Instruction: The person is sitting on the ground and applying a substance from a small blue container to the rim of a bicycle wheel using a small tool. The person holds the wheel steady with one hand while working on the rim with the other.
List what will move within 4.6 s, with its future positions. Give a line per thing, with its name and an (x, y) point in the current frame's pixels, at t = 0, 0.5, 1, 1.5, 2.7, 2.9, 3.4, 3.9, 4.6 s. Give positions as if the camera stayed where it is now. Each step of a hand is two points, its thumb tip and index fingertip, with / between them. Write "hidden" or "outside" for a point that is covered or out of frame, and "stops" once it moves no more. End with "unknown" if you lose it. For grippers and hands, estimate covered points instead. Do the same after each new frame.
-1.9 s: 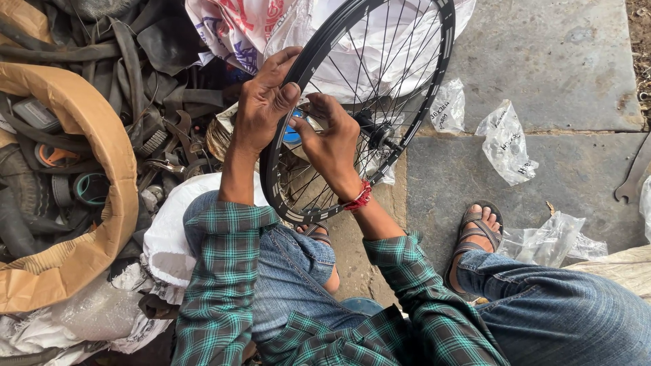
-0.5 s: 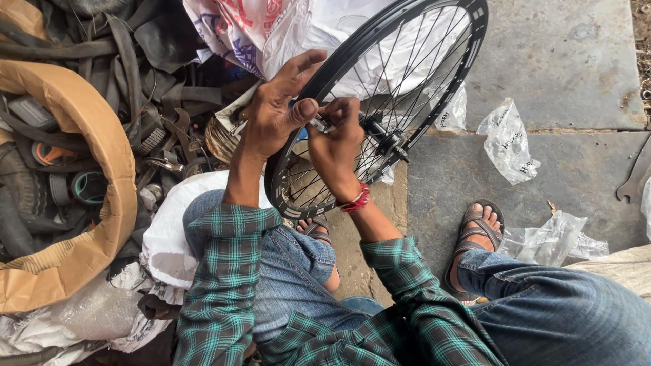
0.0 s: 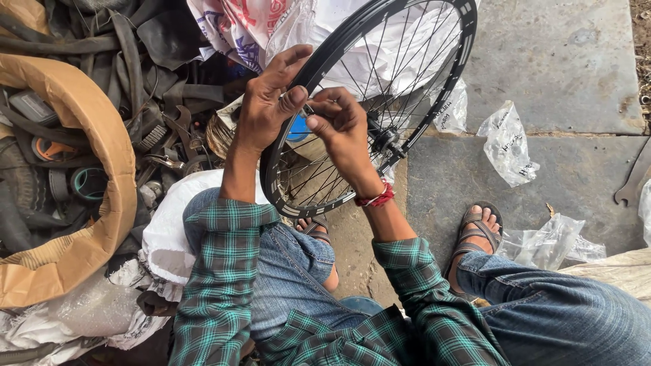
small metal spoke wrench: (308, 110) (307, 106) (314, 108) (319, 101) (302, 130) (302, 130) (302, 128) (302, 130) (305, 125)
left hand: (302, 94)/(316, 62) (299, 88)/(310, 56) (302, 94)/(314, 64) (310, 101)/(319, 59) (304, 93)/(315, 54) (304, 94)/(314, 55) (305, 94)/(314, 55) (305, 92)/(315, 54) (314, 87)/(320, 54)
right hand: (306, 118)/(315, 99) (294, 119)/(309, 90) (297, 114)/(317, 103) (321, 108)/(322, 99) (305, 131)/(307, 122) (305, 131)/(307, 121) (307, 132)/(308, 123) (308, 132)/(306, 126) (301, 136)/(319, 121)

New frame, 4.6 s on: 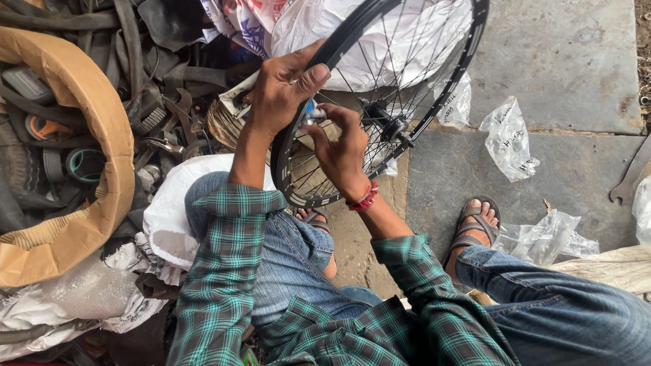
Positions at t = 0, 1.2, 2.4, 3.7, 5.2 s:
black spoked bicycle wheel: (379, 90) (372, 95) (375, 100) (379, 106) (366, 100)
small metal spoke wrench: (314, 115) (316, 116) (365, 72) (366, 82) (321, 88)
left hand: (327, 76)/(333, 42) (323, 68)/(326, 34) (347, 102)/(351, 33) (341, 101)/(347, 47) (312, 74)/(325, 32)
right hand: (310, 126)/(329, 112) (322, 119)/(319, 117) (345, 77)/(346, 54) (353, 82)/(367, 82) (331, 92)/(326, 65)

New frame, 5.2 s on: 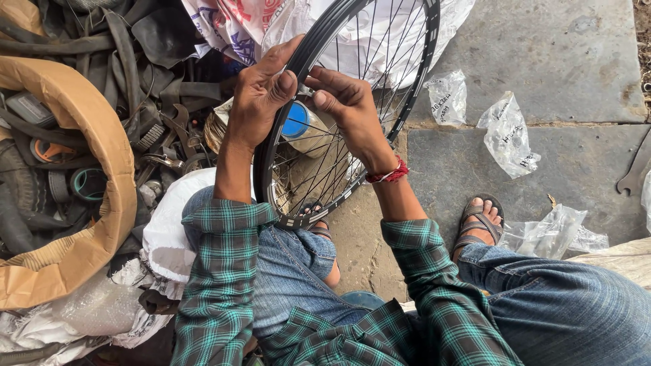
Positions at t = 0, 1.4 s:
small metal spoke wrench: (306, 93) (318, 98)
right hand: (315, 96)/(310, 70) (308, 102)/(324, 94)

